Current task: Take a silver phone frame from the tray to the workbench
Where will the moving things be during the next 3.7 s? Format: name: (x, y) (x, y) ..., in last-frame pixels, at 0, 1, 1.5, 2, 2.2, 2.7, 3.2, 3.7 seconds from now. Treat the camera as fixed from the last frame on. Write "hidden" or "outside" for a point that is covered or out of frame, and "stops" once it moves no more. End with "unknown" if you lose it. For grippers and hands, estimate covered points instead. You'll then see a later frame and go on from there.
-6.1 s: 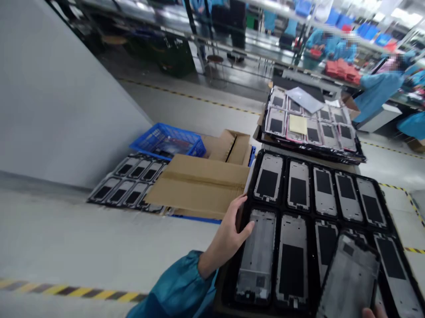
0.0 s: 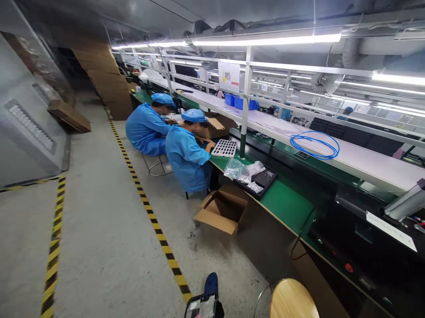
silver phone frame: hidden hidden hidden (242, 160) (255, 146) (262, 145) stops

